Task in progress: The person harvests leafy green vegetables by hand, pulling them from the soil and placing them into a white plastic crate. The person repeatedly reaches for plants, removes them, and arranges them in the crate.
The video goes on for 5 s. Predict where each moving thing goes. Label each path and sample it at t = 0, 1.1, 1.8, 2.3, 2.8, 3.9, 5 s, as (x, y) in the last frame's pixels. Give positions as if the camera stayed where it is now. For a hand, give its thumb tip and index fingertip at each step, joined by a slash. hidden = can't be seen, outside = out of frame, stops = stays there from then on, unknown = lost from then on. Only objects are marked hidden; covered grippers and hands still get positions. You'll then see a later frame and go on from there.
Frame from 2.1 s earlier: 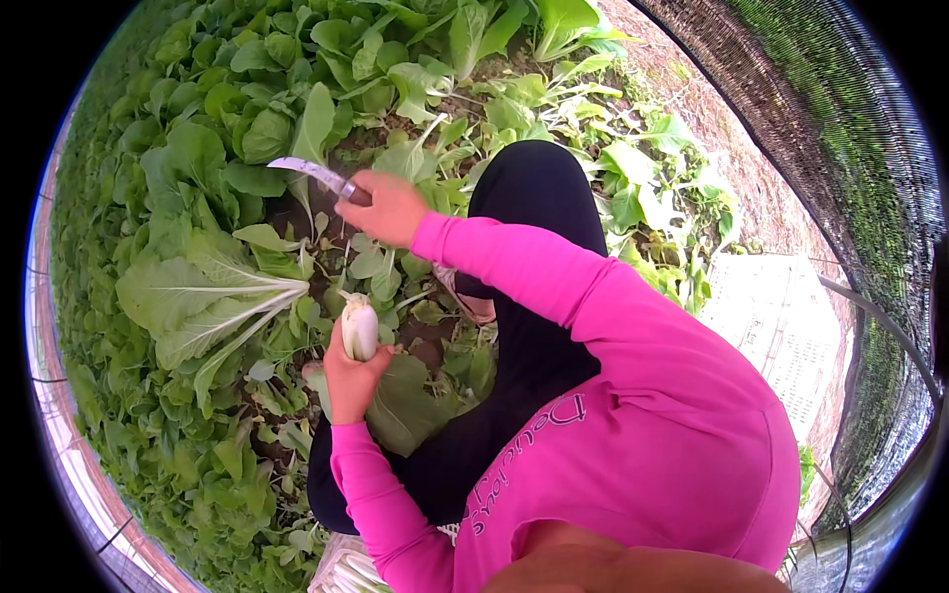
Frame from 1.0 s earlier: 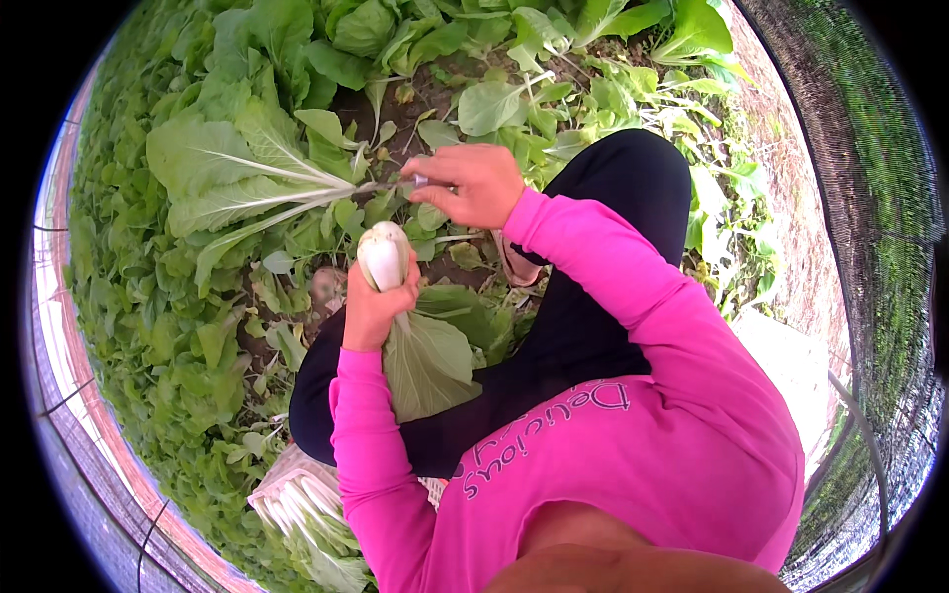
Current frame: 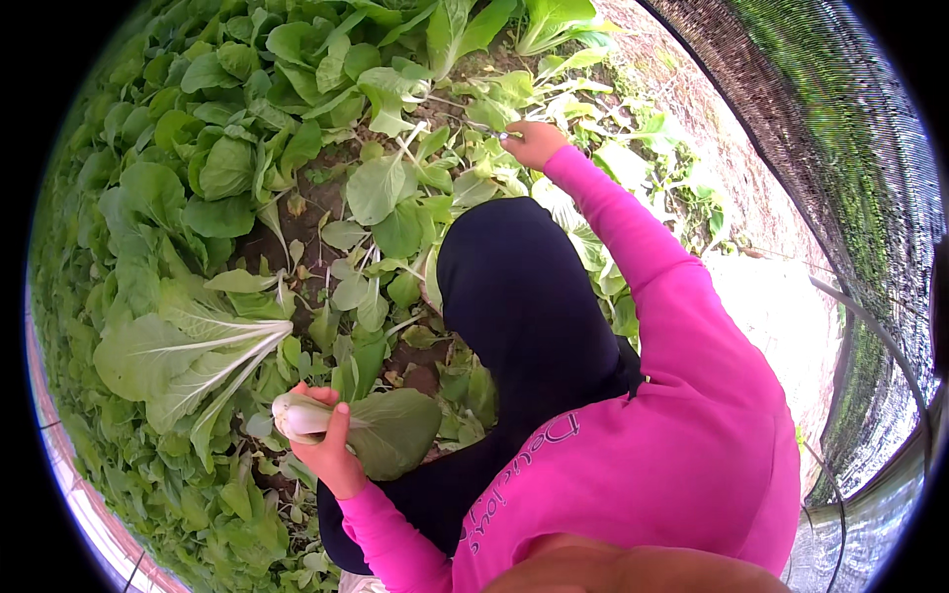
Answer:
curved knife with wooden handle: (489, 130) (535, 83) hidden hidden hidden (499, 190) hidden
small bok choy with plump white base: (356, 424) (375, 388) (373, 373) (371, 373) (374, 373) (363, 405) (368, 451)
small bok choy with slender stalks: (457, 33) hidden hidden hidden hidden hidden (474, 50)
left hand: (341, 407)/(298, 384) (385, 372)/(364, 362) (382, 360)/(362, 348) (380, 359)/(358, 349) (383, 359)/(363, 349) (381, 394)/(359, 386) (367, 439)/(329, 432)
right hand: (501, 142)/(507, 128) (536, 83)/(538, 85) (531, 79)/(533, 77) (520, 76)/(527, 76) (545, 82)/(547, 83) (550, 69)/(548, 54) (528, 47)/(544, 8)

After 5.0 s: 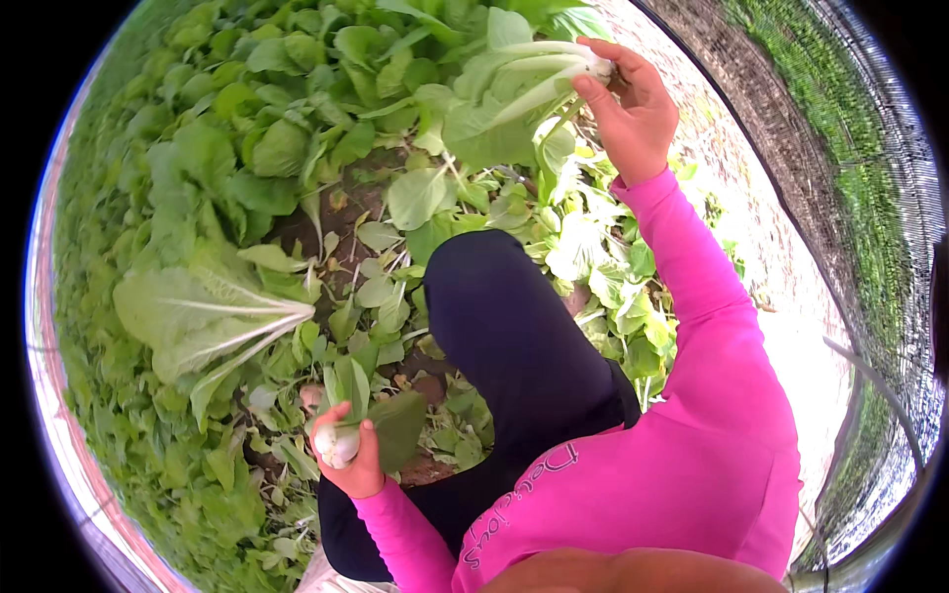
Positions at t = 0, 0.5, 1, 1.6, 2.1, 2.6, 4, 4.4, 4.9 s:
small bok choy with plump white base: (365, 436) (344, 499) (349, 471) (368, 467) (380, 483) (385, 486) (388, 495) (393, 490) (386, 495)
small bok choy with slender stalks: (526, 82) (284, 487) (332, 470) (361, 431) (362, 457) (363, 472) (387, 465) stops
bunch of large leafy bok choy: (211, 323) (211, 323) (211, 323) (211, 323) (211, 323) (211, 323) (217, 317) (207, 315) (230, 289)
left hand: (367, 425)/(331, 410) (359, 474)/(303, 482) (360, 456)/(321, 473) (353, 439)/(311, 447) (373, 469)/(299, 438) (401, 487)/(307, 442) (398, 477)/(357, 462) stops
right hand: (573, 85)/(589, 51) (334, 475)/(285, 457) (326, 475)/(296, 462) (307, 387)/(283, 382) (332, 465)/(297, 422) (334, 480)/(298, 444) (284, 303)/(274, 275) (243, 317)/(241, 302) (279, 315)/(286, 285)

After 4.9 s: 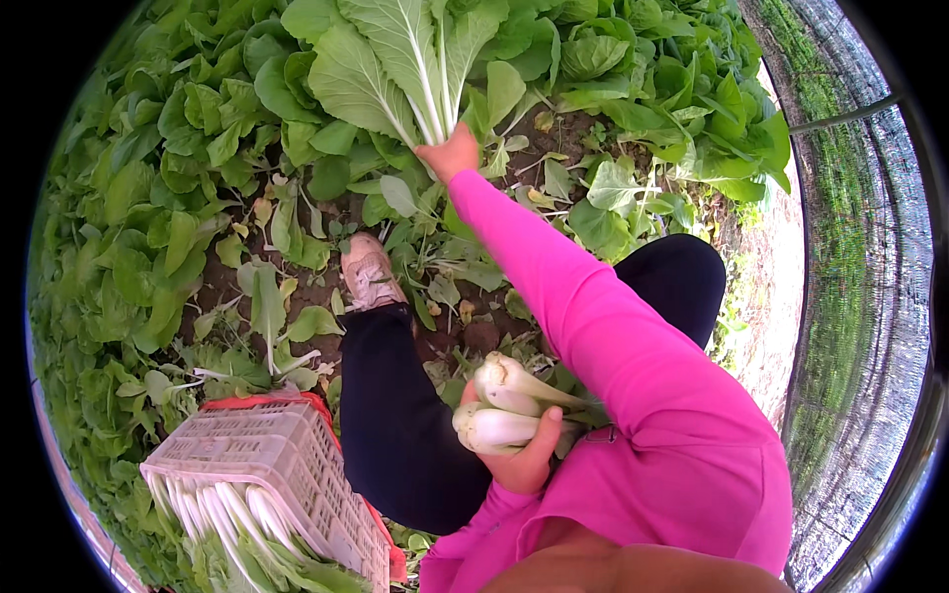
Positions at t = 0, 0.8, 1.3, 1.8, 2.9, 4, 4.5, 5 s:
small bok choy with plump white base: (507, 430) (517, 422) (520, 413) (517, 419) (525, 409) (530, 396) (552, 429) (607, 405)
small bok choy with slender stalks: (541, 390) (550, 392) (555, 384) (551, 388) (566, 378) (568, 363) (559, 391) (583, 393)
bunch of large leafy bok choy: (412, 77) (404, 80) (424, 84) (415, 91) (417, 58) outside stops
left hand: (554, 413)/(477, 372) (554, 409)/(489, 363) (555, 404)/(495, 360) (557, 408)/(490, 363) (565, 395)/(503, 351) (562, 373)/(490, 335) (578, 401)/(467, 349) (592, 492)/(494, 469)
right hand: (417, 149)/(448, 133) (439, 148)/(442, 136) (439, 158)/(447, 134) (428, 154)/(425, 155) (441, 134)/(456, 99) (586, 81)/(589, 57) (584, 472)/(504, 329) (641, 376)/(625, 266)

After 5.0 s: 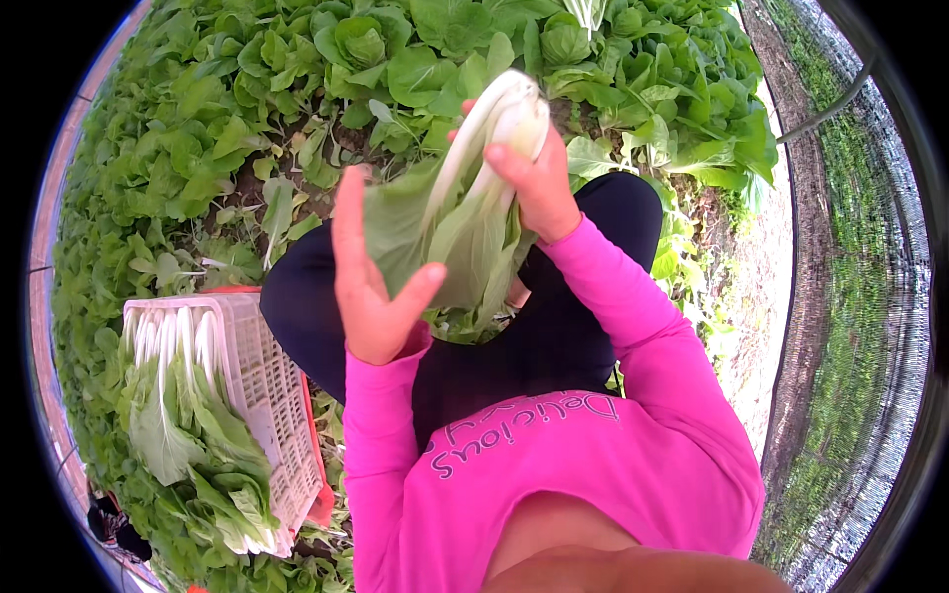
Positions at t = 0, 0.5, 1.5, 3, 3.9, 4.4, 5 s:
small bok choy with plump white base: (477, 215) (452, 178) (504, 302) (519, 240) (298, 329) (163, 294) (196, 316)
small bok choy with slender stalks: (451, 190) (500, 190) (570, 285) (549, 237) (307, 301) (161, 279) (190, 303)
left hand: (439, 272)/(350, 184) (298, 328)/(219, 285) (464, 296)/(445, 234) (489, 364)/(402, 168) (381, 343)/(233, 307) (231, 554)/(227, 552) (200, 506)/(209, 509)
right hand: (484, 154)/(488, 102) (590, 93)/(531, 33) (629, 221)/(482, 117) (522, 179)/(473, 84) (298, 368)/(259, 278) (162, 308)/(131, 259) (214, 320)/(171, 308)

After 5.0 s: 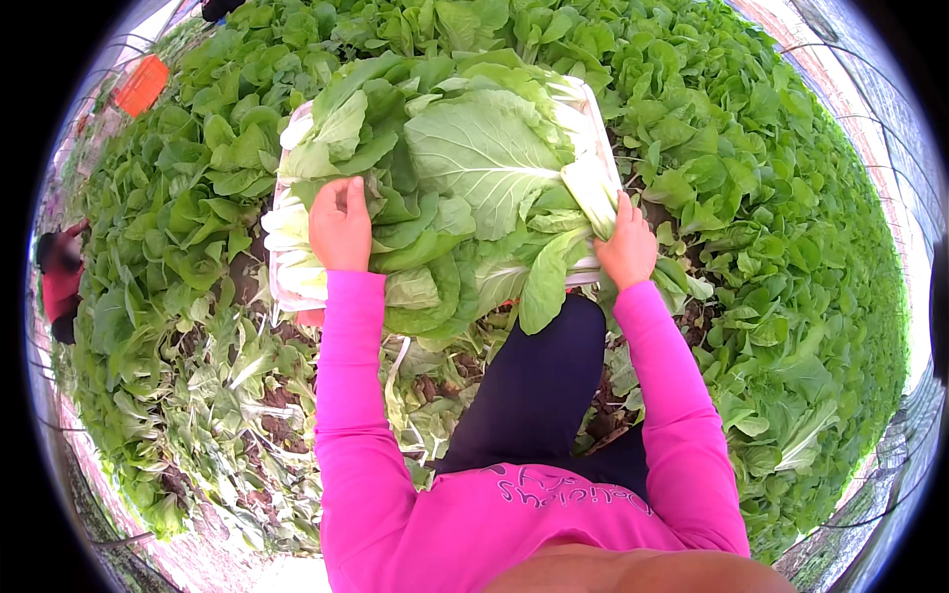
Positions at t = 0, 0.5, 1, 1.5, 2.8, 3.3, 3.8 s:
left hand: (364, 178)/(351, 185) (315, 212)/(312, 211) (312, 195)/(303, 185) (344, 163)/(334, 144) (332, 211)/(326, 192) (295, 193)/(298, 186) (342, 200)/(339, 185)

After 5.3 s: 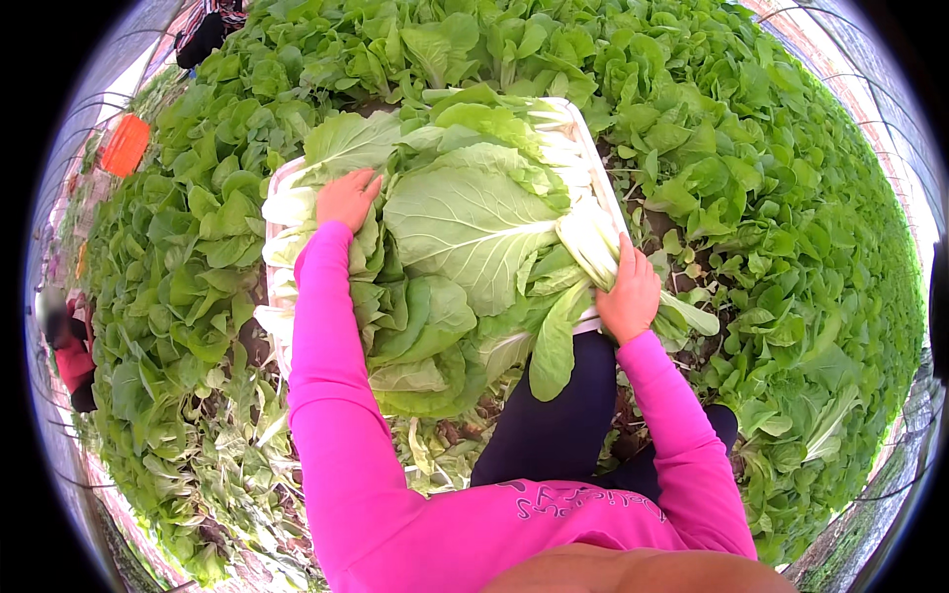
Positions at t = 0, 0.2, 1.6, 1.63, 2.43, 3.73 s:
small bok choy with plump white base: (603, 264) (635, 256) (346, 158) (347, 157) (355, 148) (316, 174)
small bok choy with slender stalks: (620, 258) (645, 250) (345, 140) (346, 139) (370, 132) (326, 153)
left hand: (379, 182)/(372, 174) (386, 184)/(376, 173) (403, 183)/(391, 178) (403, 183)/(391, 177) (351, 187)/(334, 162) (287, 187)/(274, 171)
right hand: (607, 284)/(628, 233) (632, 271)/(650, 219) (328, 177)/(314, 148) (328, 178)/(315, 149) (340, 174)/(322, 160) (285, 203)/(292, 172)

